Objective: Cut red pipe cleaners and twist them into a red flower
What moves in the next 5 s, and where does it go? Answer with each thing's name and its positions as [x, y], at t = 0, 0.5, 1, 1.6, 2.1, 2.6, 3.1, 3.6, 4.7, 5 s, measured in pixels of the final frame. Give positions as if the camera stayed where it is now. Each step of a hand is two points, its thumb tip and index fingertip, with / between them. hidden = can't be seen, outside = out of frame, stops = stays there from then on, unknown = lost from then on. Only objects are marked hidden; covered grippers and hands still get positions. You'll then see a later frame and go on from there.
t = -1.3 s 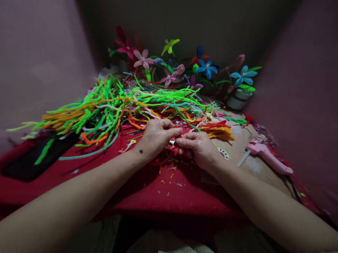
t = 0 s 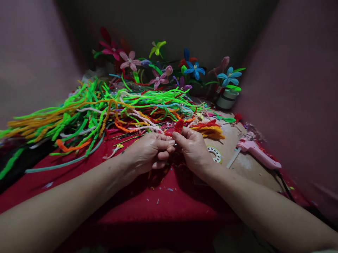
red pipe cleaner petal: [178, 127] [181, 126] [182, 123] [165, 139] [164, 142] [165, 142] [168, 132] [172, 130] stops
left hand: [177, 145]/[173, 149] [177, 141]/[174, 150] [175, 137]/[169, 149] [167, 132]/[168, 133] [164, 131]/[166, 136] [168, 133]/[167, 138] [168, 127]/[164, 136] [171, 143]/[167, 144] [168, 146]/[163, 149] [170, 141]/[163, 146]
right hand: [170, 133]/[175, 138] [173, 130]/[178, 137] [173, 128]/[179, 136] [160, 146]/[169, 154] [161, 147]/[171, 153] [163, 142]/[169, 151] [165, 139]/[169, 140] [169, 136]/[172, 137] [168, 133]/[166, 137] [171, 131]/[169, 138]

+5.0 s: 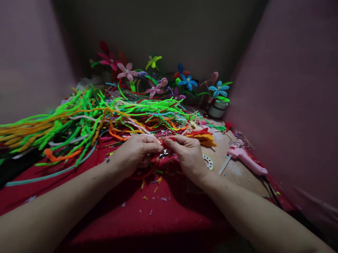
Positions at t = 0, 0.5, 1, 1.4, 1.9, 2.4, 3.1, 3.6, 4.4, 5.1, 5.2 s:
red pipe cleaner petal: [168, 140] [166, 140] [163, 138] [163, 138] [163, 137] [162, 135] [165, 136] [169, 138] [174, 138] [167, 137] [162, 140]
left hand: [164, 149]/[158, 154] [164, 146]/[158, 151] [164, 145]/[157, 148] [164, 145]/[158, 148] [163, 144]/[158, 147] [164, 142]/[158, 145] [162, 145]/[159, 146] [163, 148]/[162, 149] [164, 146]/[163, 150] [165, 140]/[165, 140] [166, 143]/[168, 141]
right hand: [165, 139]/[164, 146] [169, 134]/[165, 132] [205, 137]/[201, 139] [207, 131]/[201, 132] [201, 129]/[197, 130] [205, 124]/[199, 117] [159, 141]/[161, 144] [161, 142]/[163, 145] [163, 139]/[166, 144] [159, 144]/[164, 153] [156, 150]/[162, 159]

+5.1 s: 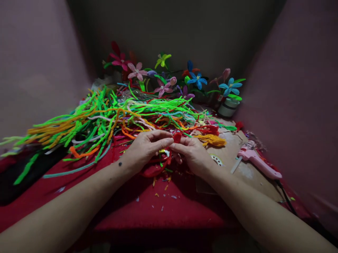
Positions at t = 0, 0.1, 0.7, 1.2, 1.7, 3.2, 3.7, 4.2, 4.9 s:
red pipe cleaner petal: [177, 138] [172, 141] [171, 146] [181, 137] [182, 139] [183, 144] [185, 140] [183, 150] [183, 142]
left hand: [176, 141]/[174, 141] [176, 144]/[177, 141] [176, 144]/[176, 148] [167, 130]/[167, 135] [179, 146]/[173, 144] [172, 147]/[171, 152] [164, 140]/[167, 136] [169, 145]/[172, 161] [166, 150]/[168, 150]
right hand: [169, 145]/[174, 154] [166, 150]/[172, 159] [167, 156]/[175, 161] [173, 141]/[179, 149] [174, 143]/[176, 144] [176, 145]/[175, 150] [174, 142]/[175, 144] [175, 150]/[173, 150] [173, 145]/[175, 148]

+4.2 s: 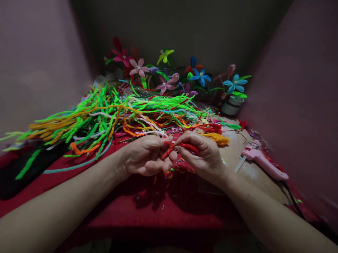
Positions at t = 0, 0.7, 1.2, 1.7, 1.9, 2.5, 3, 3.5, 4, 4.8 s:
red pipe cleaner petal: [186, 148] [185, 140] [191, 118] [212, 124] [213, 126] [216, 119] hidden hidden hidden hidden
left hand: [171, 143]/[175, 159] [168, 148]/[170, 148] [191, 120]/[188, 122] [209, 125]/[205, 128] [209, 129]/[205, 129] [212, 123]/[207, 125] [174, 129]/[175, 131] [95, 130]/[100, 127] [84, 120]/[91, 117] [91, 105]/[94, 107]
right hand: [177, 148]/[176, 147] [175, 142]/[177, 146] [166, 161]/[178, 170] [166, 165]/[185, 173] [164, 166]/[184, 173] [163, 168]/[182, 174] [169, 166]/[189, 175] stops

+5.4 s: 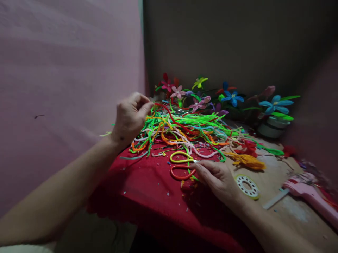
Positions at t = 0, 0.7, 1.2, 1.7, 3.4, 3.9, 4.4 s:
long red pipe cleaner: [172, 117] [209, 144] [204, 145] [209, 153] [233, 144] [232, 145] hidden
left hand: [153, 104]/[151, 107] [193, 154]/[196, 153] [188, 146]/[187, 149] [184, 161]/[174, 162] [219, 141]/[214, 146] [218, 142]/[213, 148] [171, 123]/[171, 128]
right hand: [196, 167]/[194, 176] [236, 132]/[223, 138] [251, 132]/[237, 134] [262, 131]/[251, 131] unknown

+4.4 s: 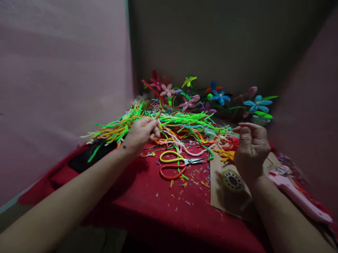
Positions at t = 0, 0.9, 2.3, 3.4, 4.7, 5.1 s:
long red pipe cleaner: hidden hidden [191, 122] [235, 133] [200, 134] [204, 134]
left hand: [160, 123]/[159, 127] [170, 132]/[170, 134] [171, 131]/[173, 130] [192, 142]/[192, 141] [180, 136]/[179, 141] [185, 133]/[184, 139]

